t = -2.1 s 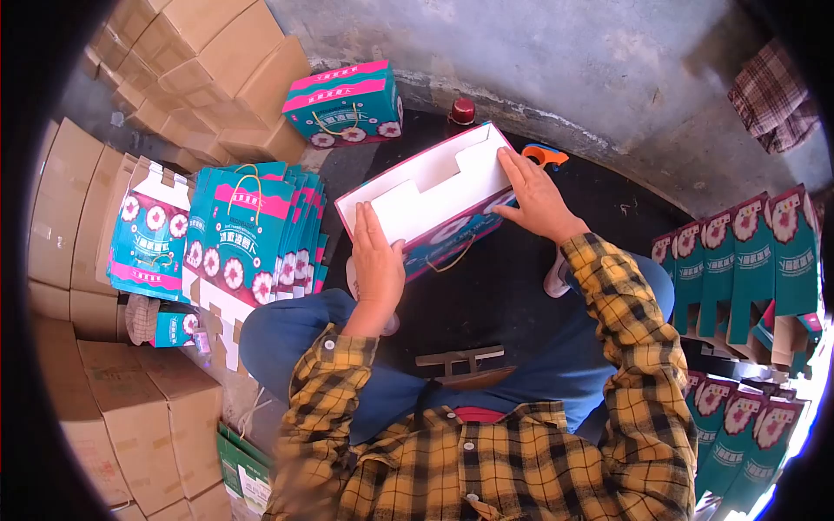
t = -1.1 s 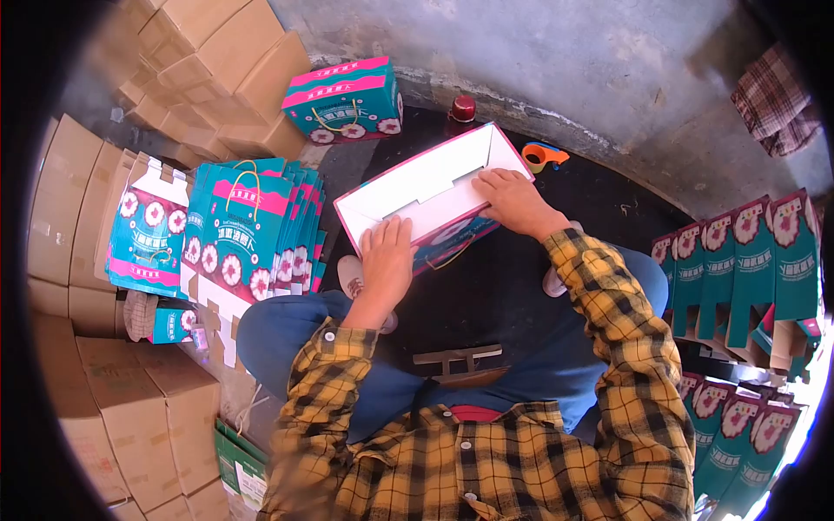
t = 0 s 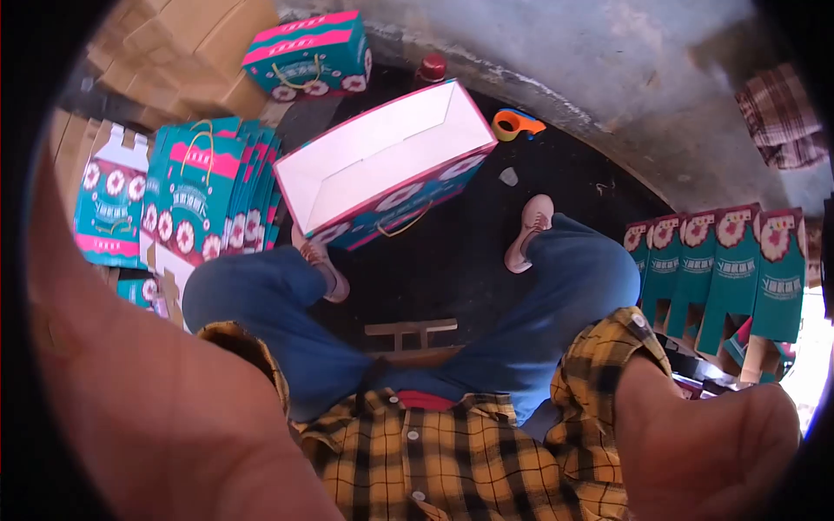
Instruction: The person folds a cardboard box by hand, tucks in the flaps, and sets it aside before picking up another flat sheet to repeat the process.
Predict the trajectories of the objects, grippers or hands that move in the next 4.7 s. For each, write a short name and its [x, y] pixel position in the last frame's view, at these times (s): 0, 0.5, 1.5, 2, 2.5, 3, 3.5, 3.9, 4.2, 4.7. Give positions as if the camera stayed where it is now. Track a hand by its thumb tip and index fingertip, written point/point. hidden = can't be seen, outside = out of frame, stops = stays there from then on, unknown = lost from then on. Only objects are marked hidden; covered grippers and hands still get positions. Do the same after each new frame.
teal and pink cardboard gift box: [387, 167] [387, 167] [387, 167] [395, 251] [394, 181] [417, 211] [449, 203] [437, 203] [426, 210] [411, 204]

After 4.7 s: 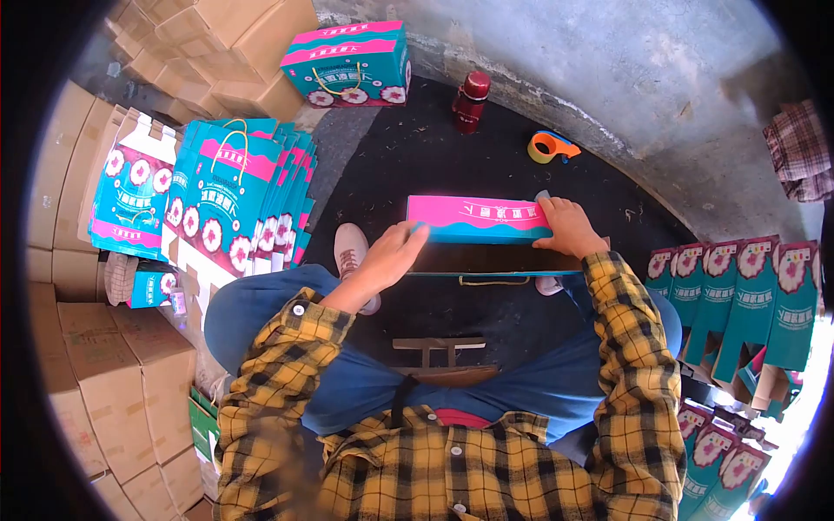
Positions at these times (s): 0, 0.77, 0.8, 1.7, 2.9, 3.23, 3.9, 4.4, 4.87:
teal and pink cardboard gift box: [482, 236] [484, 238] [483, 238] [492, 241] [491, 240] [492, 238] [601, 227] [616, 261] [628, 263]
left hand: [415, 225]/[410, 218] [429, 251]/[414, 236] [429, 252]/[416, 237] [427, 252]/[403, 236] [431, 248]/[406, 234] [430, 242]/[409, 233] [544, 252]/[534, 205] [577, 283]/[575, 246] [603, 245]/[604, 217]
right hand: [537, 242]/[540, 195] [539, 239]/[543, 195] [540, 239]/[544, 195] [575, 245]/[588, 230] [549, 254]/[573, 248] [549, 252]/[576, 235] [652, 248]/[660, 246] [639, 320]/[646, 321] [579, 269]/[603, 250]

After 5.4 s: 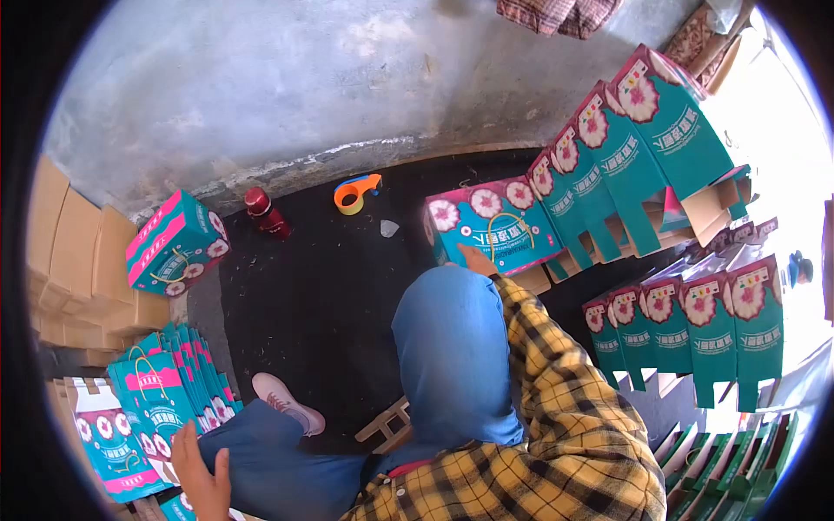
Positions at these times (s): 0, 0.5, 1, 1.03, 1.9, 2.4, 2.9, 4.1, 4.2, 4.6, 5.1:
teal and pink cardboard gift box: [493, 232] [452, 235] stops
teal and pink cardboard gift box: [154, 410] [154, 410] [154, 410] [154, 410] [153, 433] [147, 353] [261, 334] [284, 307] [288, 307] [297, 313] [287, 304]
left hand: [216, 452]/[193, 422] [195, 460]/[189, 459] [208, 479]/[209, 464] [207, 474]/[209, 460] [162, 464]/[167, 456] [122, 453]/[113, 443] [197, 382]/[156, 354] [287, 410]/[254, 367] [294, 411]/[262, 367] [316, 398]/[280, 350] [325, 402]/[303, 379]
right hand: [447, 261]/[456, 239] [387, 293]/[375, 293] [286, 357]/[290, 352] [282, 358]/[287, 353] [273, 343]/[284, 332] [243, 292]/[213, 250] [241, 316]/[260, 317] [262, 218]/[282, 223] [263, 219]/[283, 224] [273, 234]/[285, 234] [278, 232]/[292, 235]

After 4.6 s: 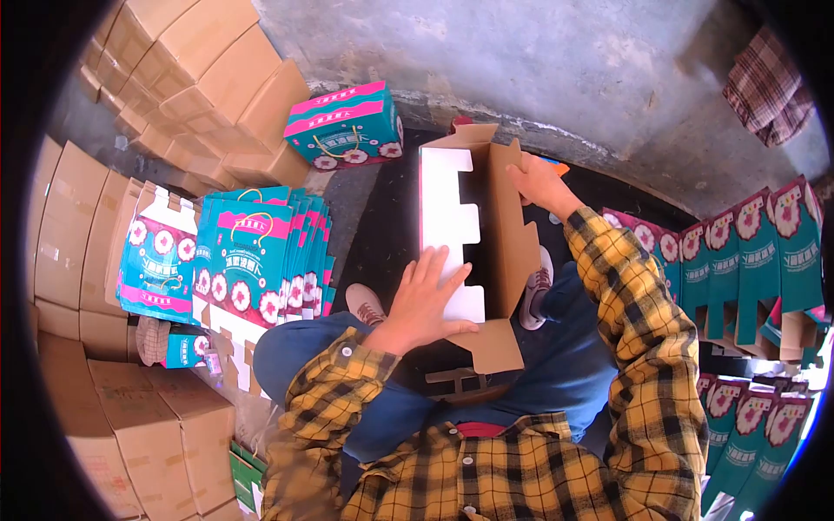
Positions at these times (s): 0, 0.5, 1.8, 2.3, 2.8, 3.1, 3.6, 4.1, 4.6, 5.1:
teal and pink cardboard gift box: [477, 241] [493, 231] [434, 238] [423, 232] [405, 235] [424, 255] [441, 246] [439, 234] stops
left hand: [472, 323]/[470, 263] [480, 331]/[475, 300] [386, 268]/[359, 245] [425, 280]/[400, 251] [377, 261]/[347, 242] [315, 272]/[339, 275] [361, 278]/[374, 269] [348, 278]/[368, 279] [395, 263]/[376, 256] [383, 263]/[376, 260]
right hand: [508, 163]/[513, 169] [518, 163]/[523, 173] [490, 185]/[494, 177] [481, 232]/[460, 205] [471, 217]/[473, 178] [510, 157]/[509, 177] [520, 167]/[504, 182] [530, 173]/[513, 194] [496, 206]/[499, 203] [506, 209]/[508, 211]

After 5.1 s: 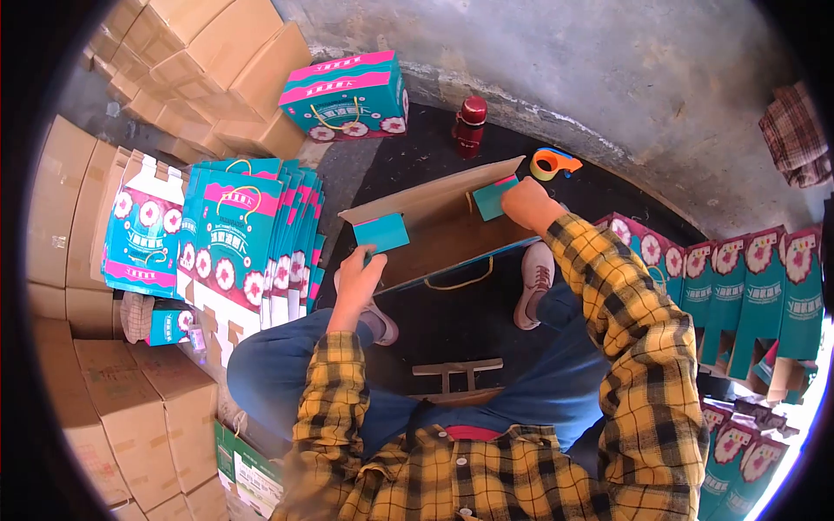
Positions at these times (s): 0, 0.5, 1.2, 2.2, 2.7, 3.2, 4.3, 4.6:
teal and pink cardboard gift box: [443, 228] [443, 227] [448, 236] [445, 237] [445, 241] [446, 244] [479, 227] [631, 213]
left hand: [380, 254]/[373, 249] [383, 251]/[378, 249] [361, 257]/[346, 239] [357, 233]/[354, 236] [399, 268]/[349, 240] [398, 270]/[352, 239] [400, 239]/[397, 242] [581, 214]/[570, 188]
right hand: [516, 205]/[517, 206] [504, 206]/[510, 205] [507, 204]/[511, 171] [506, 223]/[504, 178] [508, 221]/[505, 174] [499, 229]/[511, 219] [545, 215]/[558, 196] [685, 256]/[694, 237]

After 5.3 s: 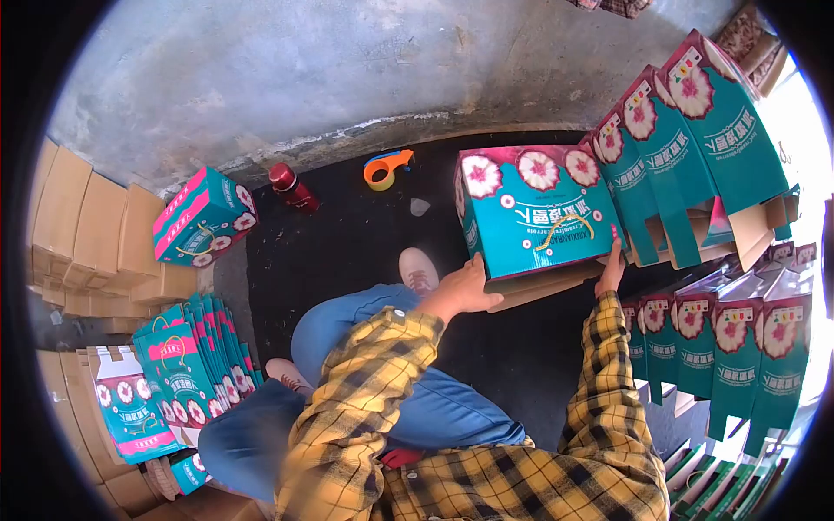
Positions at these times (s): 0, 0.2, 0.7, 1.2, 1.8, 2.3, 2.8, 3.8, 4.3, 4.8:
teal and pink cardboard gift box: [541, 215] [541, 211] [533, 204] [553, 200] [526, 170] stops
teal and pink cardboard gift box: [179, 382] [179, 382] [179, 382] [179, 382] [179, 382] [179, 391] [153, 404] [244, 303] [257, 286] [263, 279]
left hand: [498, 295]/[475, 249] [497, 292]/[479, 245] [485, 305]/[488, 266] [184, 425]/[168, 407] [215, 413]/[220, 408] [194, 422]/[203, 412] [173, 432]/[179, 431] [198, 357]/[166, 334] [269, 360]/[207, 318] [214, 367]/[179, 337]
right hand: [619, 236]/[613, 237] [623, 232]/[619, 235] [550, 271]/[569, 251] [471, 259]/[468, 232] [239, 363]/[226, 334] [297, 338]/[284, 318] [305, 335]/[292, 313] [233, 279]/[263, 276] [221, 248]/[239, 253] [231, 214]/[244, 221]

